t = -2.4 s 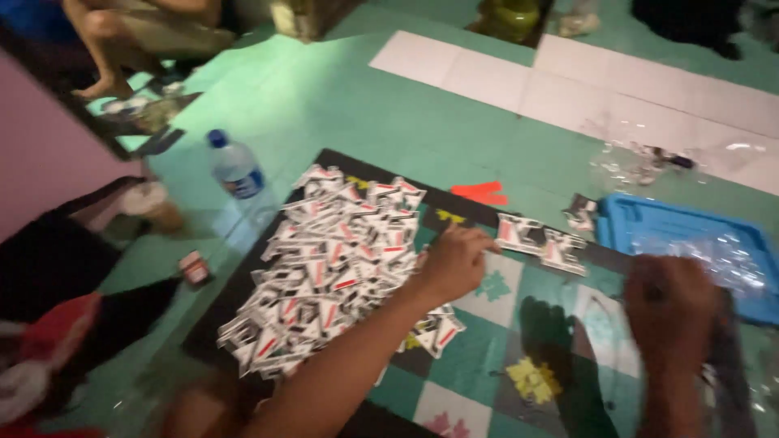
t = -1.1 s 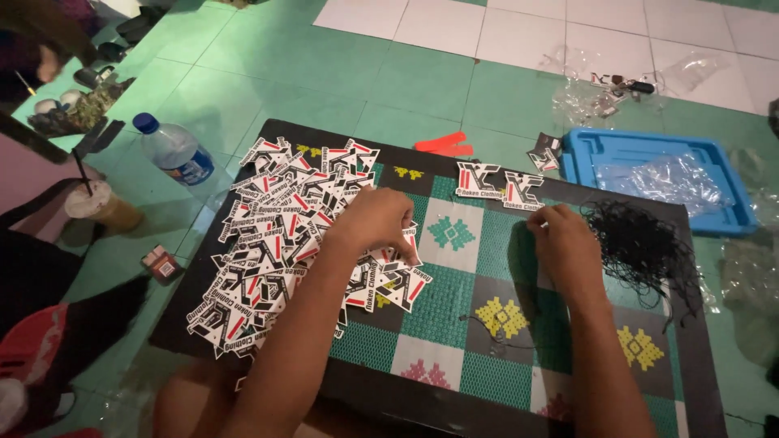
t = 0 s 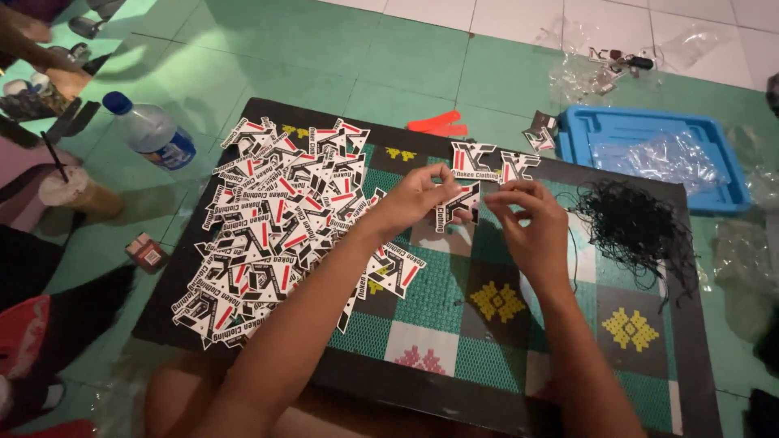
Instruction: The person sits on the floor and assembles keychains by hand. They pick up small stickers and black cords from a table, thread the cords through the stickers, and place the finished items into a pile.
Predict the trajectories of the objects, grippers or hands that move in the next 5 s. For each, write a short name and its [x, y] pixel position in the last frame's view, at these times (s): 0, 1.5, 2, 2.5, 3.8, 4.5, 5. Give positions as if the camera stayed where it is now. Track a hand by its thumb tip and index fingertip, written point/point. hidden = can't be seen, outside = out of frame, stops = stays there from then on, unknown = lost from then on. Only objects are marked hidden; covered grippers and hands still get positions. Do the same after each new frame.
logo sticker tag: [456, 204] [467, 209] [457, 201] [462, 275] [454, 225] [455, 216] [460, 194]
thin black cord: [572, 243] [572, 235] [498, 194] [507, 226] [545, 231] [553, 284] [570, 236]
left hand: [452, 185]/[441, 190] [467, 211]/[471, 205] [459, 197]/[462, 196] [456, 275]/[465, 260] [451, 222]/[461, 208] [451, 209]/[461, 190] [444, 187]/[447, 168]
right hand: [490, 204]/[487, 198] [477, 219]/[473, 209] [531, 185]/[528, 186] [549, 183]/[547, 183] [556, 185]/[552, 170] [539, 202]/[536, 195] [479, 227]/[489, 182]

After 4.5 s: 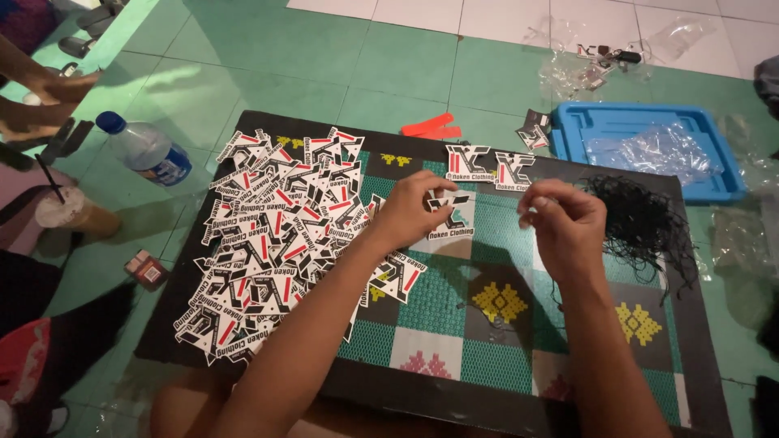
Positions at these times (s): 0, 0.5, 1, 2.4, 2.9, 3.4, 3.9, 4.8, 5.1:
logo sticker tag: [452, 219] [455, 197] [464, 204] [457, 206] [484, 195] [517, 182] [507, 181] [507, 175] [511, 172]
thin black cord: [551, 282] [566, 234] [566, 239] [566, 246] [569, 251] [566, 260] [547, 262] [556, 247] [559, 239]
left hand: [447, 212]/[456, 193] [439, 191]/[441, 172] [450, 199]/[452, 175] [460, 207]/[474, 191] [465, 207]/[464, 173] [447, 199]/[453, 186] [436, 195]/[448, 196] stops
right hand: [533, 202]/[531, 195] [476, 229]/[483, 184] [488, 214]/[486, 195] [455, 219]/[465, 210] [489, 209]/[489, 198] [519, 189]/[529, 172] [506, 186]/[523, 181] [519, 199]/[514, 167] [519, 191]/[515, 166]

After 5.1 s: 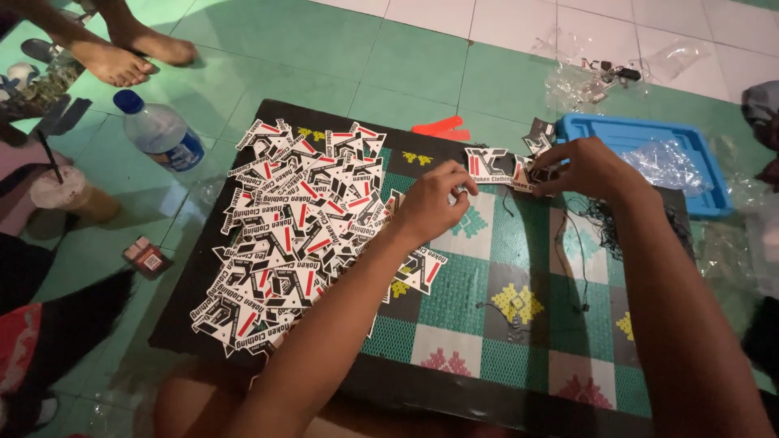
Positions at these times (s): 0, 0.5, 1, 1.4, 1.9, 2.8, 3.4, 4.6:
logo sticker tag: [420, 269] [420, 269] [420, 269] [421, 271] [419, 267] [470, 237] [470, 205] [480, 208]
thin black cord: hidden hidden hidden hidden [578, 229] [557, 245] [519, 206] [504, 206]
left hand: [463, 194]/[475, 197] [464, 194]/[475, 197] [450, 205]/[453, 208] [432, 284]/[424, 248] [421, 270]/[430, 255] [488, 238]/[484, 223] [482, 189]/[474, 187] [497, 206]/[494, 199]
right hand: [538, 196]/[533, 172] [568, 190]/[566, 179] [573, 217]/[567, 212] [568, 212]/[566, 215] [636, 187]/[635, 182] [570, 187]/[568, 186] [505, 207]/[512, 199] [500, 213]/[500, 213]

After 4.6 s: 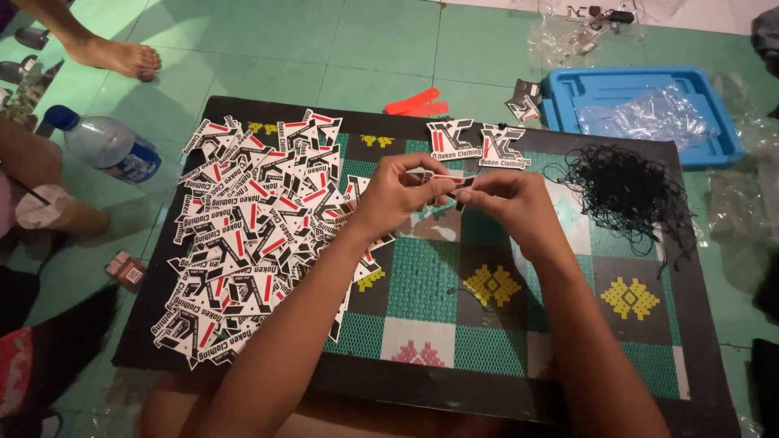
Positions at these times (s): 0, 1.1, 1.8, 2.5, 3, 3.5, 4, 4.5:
logo sticker tag: [446, 187] [437, 180] [447, 187] [456, 197] [527, 184] [504, 153] [502, 153] [498, 152]
thin black cord: [467, 184] [532, 225] hidden hidden [527, 226] [523, 206] [524, 209] hidden
left hand: [454, 185]/[451, 178] [439, 166]/[434, 163] [440, 180]/[431, 180] [444, 191]/[438, 192] [446, 173]/[437, 185] [440, 167]/[432, 180] stops
right hand: [464, 191]/[464, 191] [537, 149]/[538, 149] [471, 189]/[472, 172] [474, 188]/[472, 177] [537, 179]/[537, 172] [514, 155]/[519, 146] [524, 146]/[523, 118] [501, 149]/[497, 134]

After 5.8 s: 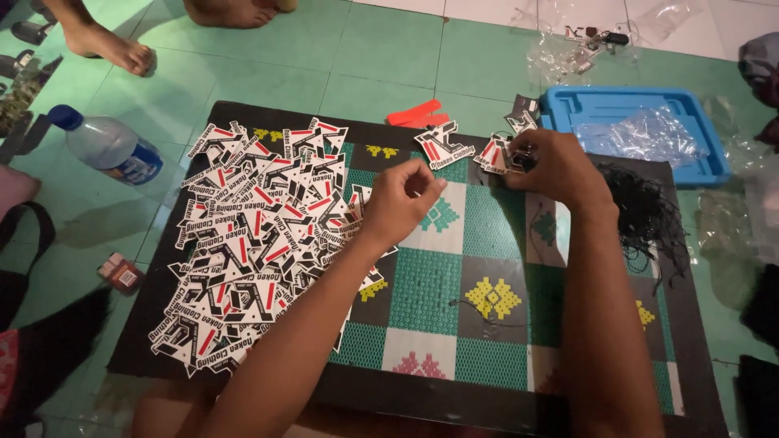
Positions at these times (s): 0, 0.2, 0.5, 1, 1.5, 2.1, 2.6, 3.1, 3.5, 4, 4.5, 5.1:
logo sticker tag: [503, 156] [504, 158] [500, 155] [514, 140] [451, 163] [445, 167] [429, 175] [434, 180] [452, 166] [530, 68] [460, 150] [443, 152]
stack of logo sticker tags: [502, 158] [503, 159] [499, 156] [513, 141] [446, 163] [435, 168] [430, 176] [434, 182] [451, 168] [530, 69] [460, 151] [443, 153]
thin black cord: [532, 225] [534, 226] [532, 223] [562, 208] [528, 240] [527, 242] [523, 245] [524, 245] [523, 243] outside hidden hidden
left hand: [445, 184]/[434, 193] [446, 186]/[435, 195] [446, 186]/[437, 194] [446, 181]/[436, 192] [422, 152]/[425, 168] [381, 132]/[389, 155] [406, 162]/[434, 161] [420, 166]/[431, 160] [418, 154]/[420, 168] [403, 147]/[405, 162] [430, 192]/[423, 160] [423, 194]/[424, 167]
right hand: [504, 187]/[509, 152] [505, 189]/[514, 153] [497, 185]/[511, 153] [511, 167]/[528, 149] [455, 189]/[464, 155] [453, 205]/[453, 168] [439, 208]/[432, 171] [439, 210]/[426, 155] [455, 197]/[434, 137] [515, 93]/[522, 49] [465, 173]/[439, 138] [453, 177]/[425, 142]

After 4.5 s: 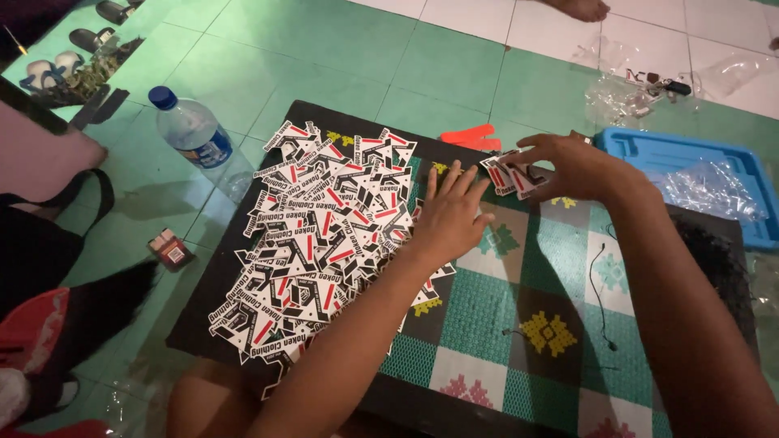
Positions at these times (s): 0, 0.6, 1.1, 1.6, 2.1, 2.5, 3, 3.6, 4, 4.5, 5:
logo sticker tag: [525, 178] [507, 177] [505, 179] [515, 174] [521, 177] stops
logo sticker tag: hidden hidden hidden hidden hidden hidden [452, 242] [506, 218] [517, 221] [523, 221] [530, 224]
stack of logo sticker tags: [525, 179] [507, 178] [505, 180] [515, 175] [521, 179] stops
stack of logo sticker tags: [499, 174] [499, 174] [506, 177] [513, 180] [521, 183] stops
thin black cord: [594, 290] [594, 290] [594, 290] [594, 290] [595, 277] [595, 267] [598, 267] [606, 248] [574, 237] [575, 304] [579, 308]
left hand: [492, 215]/[487, 183] [484, 216]/[487, 189] [477, 216]/[494, 196] [482, 215]/[494, 194] [478, 195]/[500, 186] [477, 253]/[453, 226] [464, 251]/[456, 232] [520, 203]/[499, 202] [516, 215]/[510, 208] [523, 230]/[531, 208] [521, 234]/[534, 212]
right hand: [531, 201]/[508, 163] [519, 204]/[493, 166] [522, 203]/[489, 161] [518, 204]/[509, 150] [611, 240]/[604, 221] [618, 251]/[609, 246] [615, 241]/[609, 234] [600, 233]/[602, 228] [548, 223]/[548, 214] stops

